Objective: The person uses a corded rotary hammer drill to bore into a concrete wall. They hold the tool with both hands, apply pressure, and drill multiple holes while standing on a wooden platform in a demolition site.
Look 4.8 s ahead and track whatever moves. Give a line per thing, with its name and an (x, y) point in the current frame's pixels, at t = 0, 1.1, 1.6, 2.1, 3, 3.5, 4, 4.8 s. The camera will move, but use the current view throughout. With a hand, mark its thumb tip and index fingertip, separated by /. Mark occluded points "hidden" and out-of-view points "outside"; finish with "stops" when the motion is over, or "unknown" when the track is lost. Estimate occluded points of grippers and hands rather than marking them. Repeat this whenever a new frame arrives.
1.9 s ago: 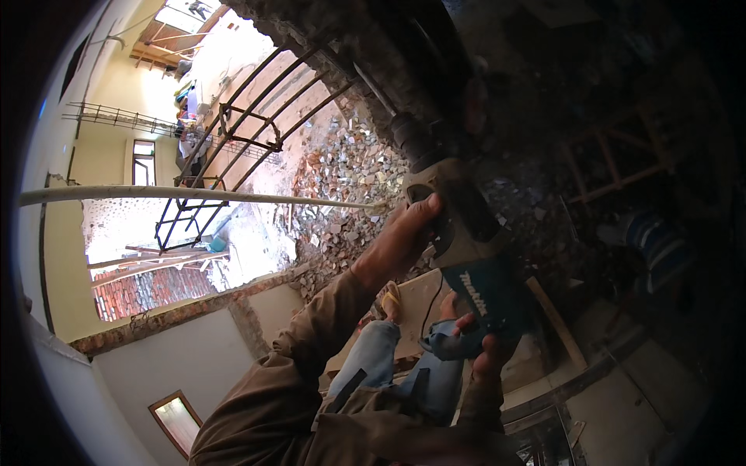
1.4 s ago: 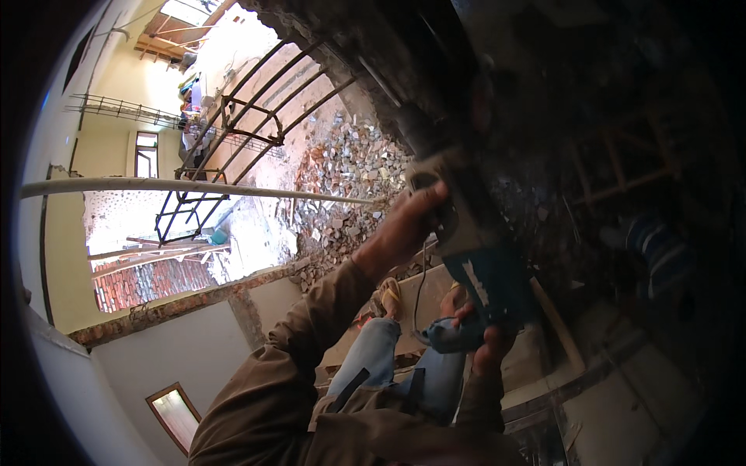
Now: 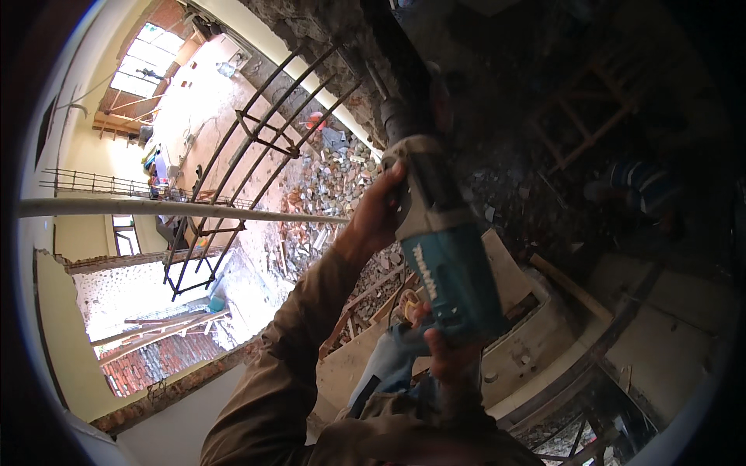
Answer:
teal Makita rotary hammer drill: (434, 224) (383, 257) (381, 203) (395, 227) (411, 201) (438, 210) (467, 214) (444, 216)
left hand: (392, 162)/(423, 163) (344, 203)/(381, 206) (346, 148)/(380, 151) (347, 169)/(383, 165) (365, 139)/(397, 141) (397, 151)/(414, 158) (437, 165)/(445, 173) (381, 156)/(416, 150)
right hand: (427, 326)/(437, 304) (362, 338)/(371, 318) (362, 310)/(368, 298) (380, 319)/(379, 309) (405, 286)/(414, 272) (456, 285)/(454, 264) (499, 287)/(484, 268) (458, 321)/(461, 304)

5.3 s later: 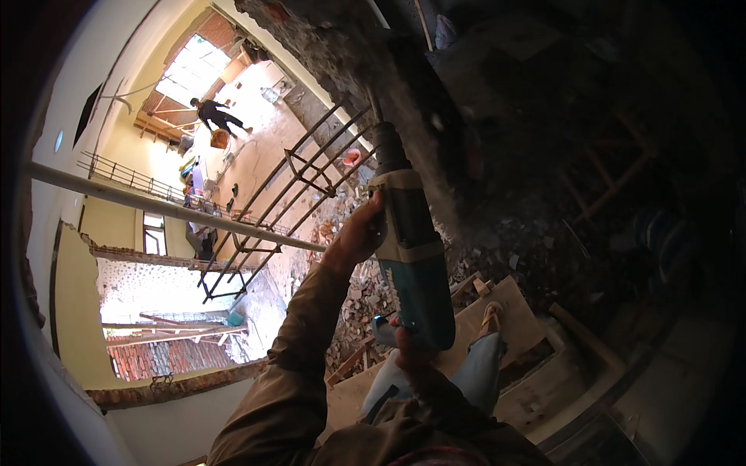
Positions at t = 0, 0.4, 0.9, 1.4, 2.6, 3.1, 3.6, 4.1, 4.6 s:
teal Makita rotary hammer drill: (411, 252) (455, 254) (423, 275) (387, 273) (403, 292) (392, 267) (424, 277) (475, 334) (472, 344)
left hand: (373, 190)/(401, 195) (437, 207)/(449, 209) (385, 216)/(420, 225) (344, 203)/(386, 207) (365, 230)/(403, 230) (356, 200)/(398, 203) (395, 220)/(423, 225) (445, 274)/(468, 281) (426, 309)/(456, 321)
right hand: (394, 331)/(397, 319) (470, 337)/(465, 315) (412, 361)/(427, 334) (357, 361)/(376, 347) (381, 380)/(413, 343) (373, 358)/(392, 342) (430, 365)/(431, 327) (490, 421)/(467, 381) (479, 415)/(483, 387)

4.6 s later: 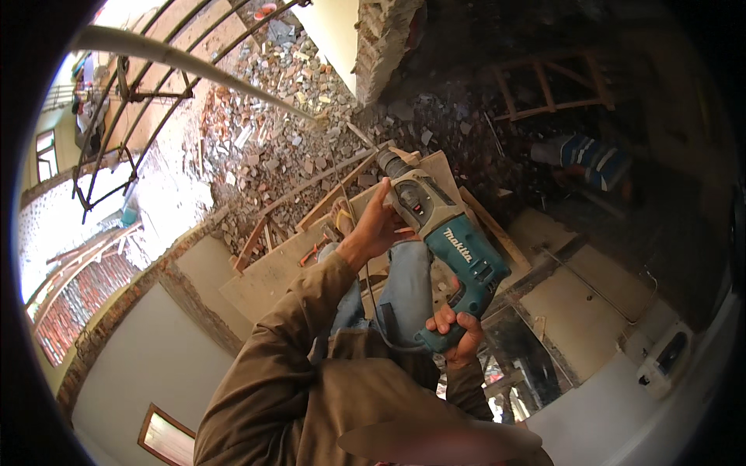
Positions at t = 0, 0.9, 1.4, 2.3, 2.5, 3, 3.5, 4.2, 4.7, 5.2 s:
teal Makita rotary hammer drill: (446, 228) (445, 246) (439, 249) (435, 252) (435, 251) (436, 256) (434, 258) (437, 261) stops
left hand: (389, 180)/(419, 197) (413, 239)/(405, 227) (411, 244)/(399, 236) (399, 248)/(398, 236) (398, 250)/(406, 227) (398, 254)/(408, 234) (395, 257)/(401, 239) (404, 257)/(399, 240) (410, 251)/(403, 237) (411, 246)/(405, 232)
right hand: (464, 314)/(454, 279) (463, 326)/(463, 292) (455, 327)/(446, 318) (449, 328)/(442, 317) (451, 327)/(443, 319) (452, 329)/(452, 301) (455, 332)/(451, 303) stops

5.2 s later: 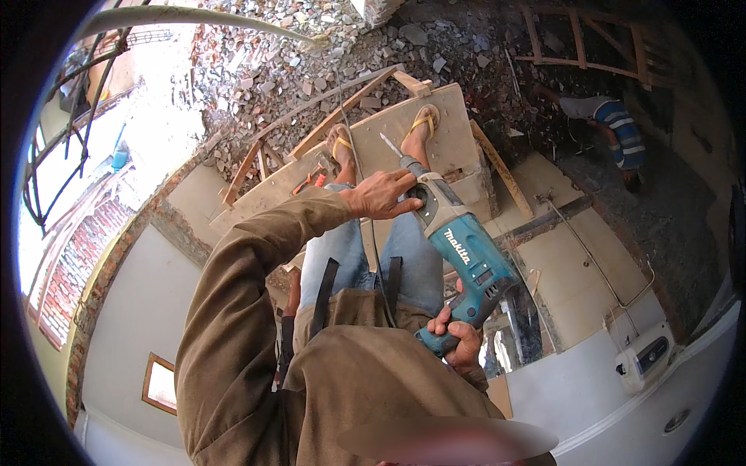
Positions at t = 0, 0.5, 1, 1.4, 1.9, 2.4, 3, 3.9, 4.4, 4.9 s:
teal Makita rotary hammer drill: (453, 227) (453, 220) (433, 205) (406, 218) (404, 233) (399, 237) (401, 238) (394, 237) (390, 233) (390, 232)
left hand: (418, 206)/(413, 186) (424, 219)/(424, 228) (444, 198)/(442, 193) (421, 229)/(398, 197) (422, 250)/(397, 218) (417, 253)/(393, 221) (417, 255)/(391, 225) (413, 251)/(388, 220) (410, 247)/(383, 220) (404, 240)/(380, 217)
right hand: (455, 327)/(461, 283) (457, 317)/(458, 275) (413, 299)/(415, 270) (419, 231)/(449, 203) (419, 218)/(437, 199) (415, 216)/(433, 198) (423, 210)/(436, 220) (410, 216)/(420, 193) (400, 209)/(417, 208) (406, 208)/(418, 204)

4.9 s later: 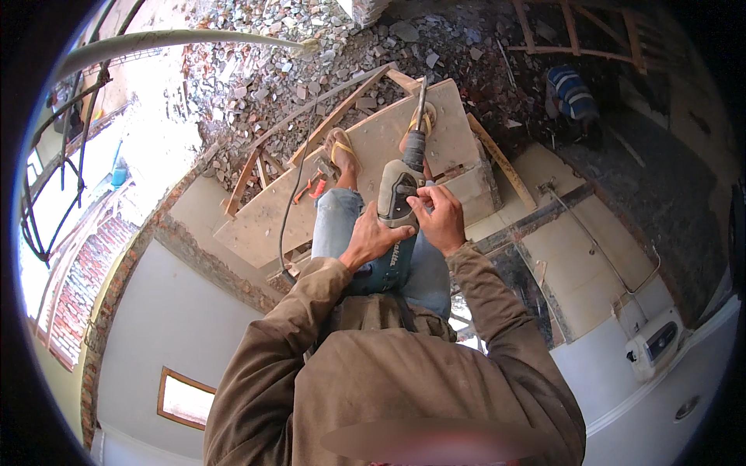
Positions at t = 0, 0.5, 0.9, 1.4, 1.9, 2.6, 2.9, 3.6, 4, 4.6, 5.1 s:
teal Makita rotary hammer drill: (396, 224) (394, 221) (395, 222) (395, 221) (421, 154) (451, 146) (454, 151) (478, 145) (458, 161) (451, 151) (462, 150)
left hand: (410, 231)/(385, 210) (413, 227)/(382, 212) (414, 227)/(381, 212) (408, 225)/(385, 208) (416, 146)/(428, 146) (416, 134)/(465, 146) (415, 127)/(469, 135) (470, 128)/(473, 138) (449, 143)/(452, 152) (443, 135)/(447, 144) (452, 139)/(456, 138)
right hand: (410, 200)/(421, 195) (401, 185)/(421, 196) (405, 184)/(417, 197) (443, 189)/(432, 211) (429, 245)/(421, 216) (440, 246)/(449, 232) (449, 262)/(450, 252) (472, 240)/(475, 210) (463, 240)/(459, 218) (464, 236)/(454, 211) (468, 243)/(463, 218)

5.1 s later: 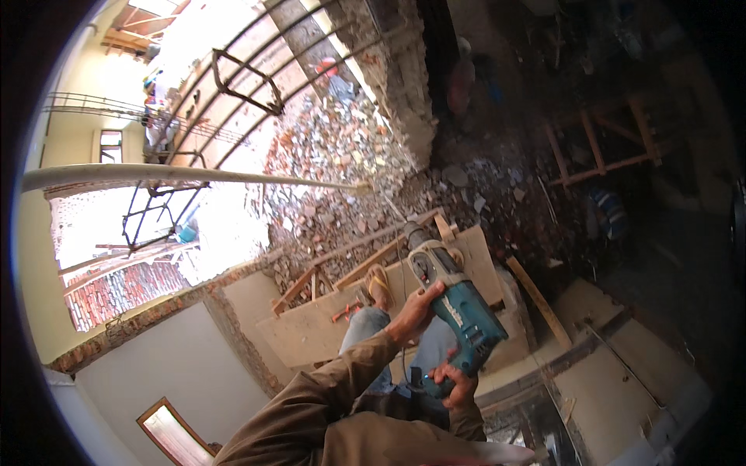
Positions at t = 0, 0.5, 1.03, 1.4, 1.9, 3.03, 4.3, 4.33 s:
teal Makita rotary hammer drill: (451, 291) (475, 271) (460, 251) (452, 244) (452, 218) (447, 190) (449, 300) (450, 296)
left hand: (440, 282)/(450, 282) (468, 274)/(472, 250) (459, 244)/(459, 229) (446, 233)/(450, 221) (449, 204)/(451, 196) (428, 289)/(422, 274) (400, 397)/(404, 376) (399, 394)/(404, 373)
right hand: (448, 369)/(450, 349) (472, 370)/(467, 325) (463, 341)/(454, 302) (462, 334)/(451, 301) (465, 306)/(446, 287) (473, 255)/(446, 250) (380, 409)/(409, 372) (377, 406)/(408, 368)

